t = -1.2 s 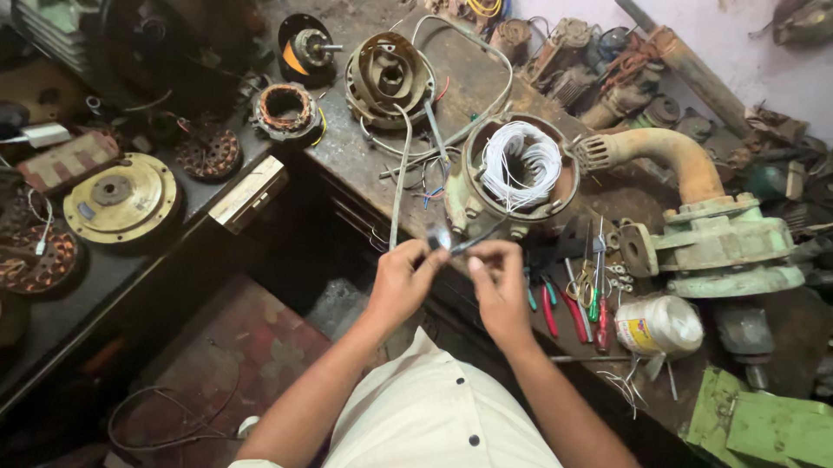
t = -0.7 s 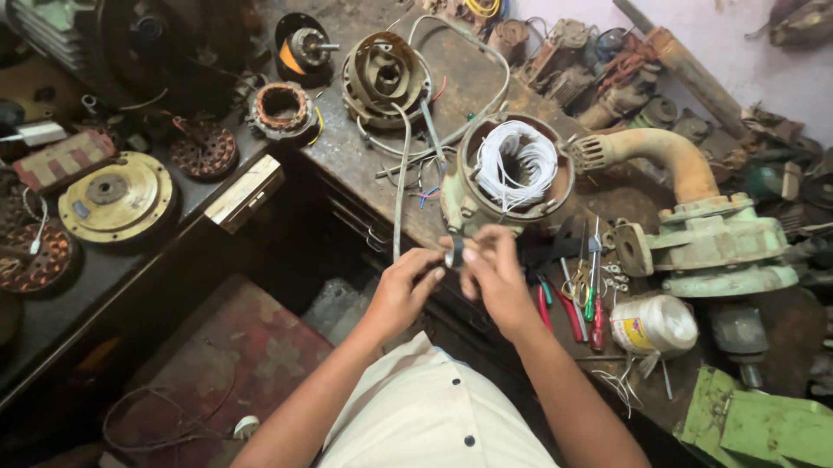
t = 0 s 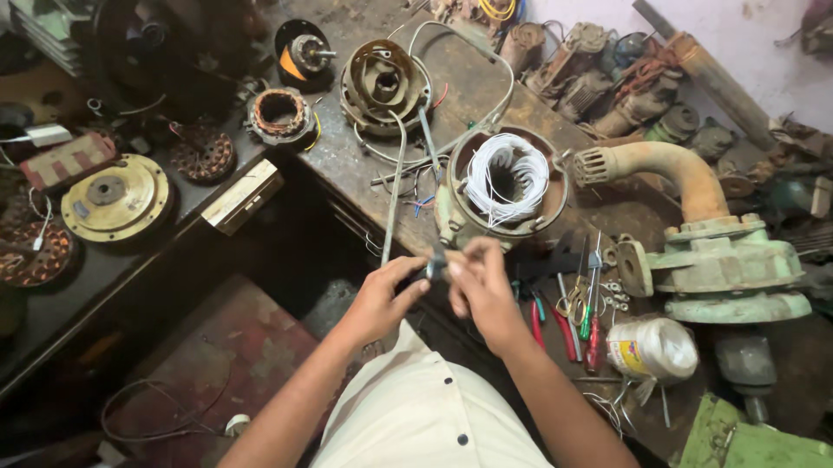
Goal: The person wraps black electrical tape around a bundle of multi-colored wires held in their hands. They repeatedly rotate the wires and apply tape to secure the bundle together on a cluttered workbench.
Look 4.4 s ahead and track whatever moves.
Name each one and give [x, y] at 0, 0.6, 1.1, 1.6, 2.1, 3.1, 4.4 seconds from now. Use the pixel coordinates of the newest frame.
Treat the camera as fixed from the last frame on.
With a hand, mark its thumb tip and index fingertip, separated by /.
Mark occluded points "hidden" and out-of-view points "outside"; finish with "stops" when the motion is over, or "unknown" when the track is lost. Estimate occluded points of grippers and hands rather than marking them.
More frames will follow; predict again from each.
black electrical tape roll: [437, 265] [423, 253] [435, 261] [483, 266] hidden hidden [549, 241]
black-taped wire bundle with grey cable: [422, 273] [448, 262] [448, 272] [446, 262] [452, 266] [427, 279] hidden
left hand: [430, 287]/[430, 264] [428, 261]/[420, 301] [440, 276]/[422, 276] [431, 286]/[432, 263] [436, 269]/[424, 273] [418, 312]/[409, 292] [524, 277]/[529, 239]
right hand: [459, 268]/[467, 259] [444, 292]/[450, 281] [468, 267]/[470, 255] [506, 265]/[508, 257] [442, 288]/[435, 266] [602, 193]/[604, 176] [563, 265]/[557, 252]

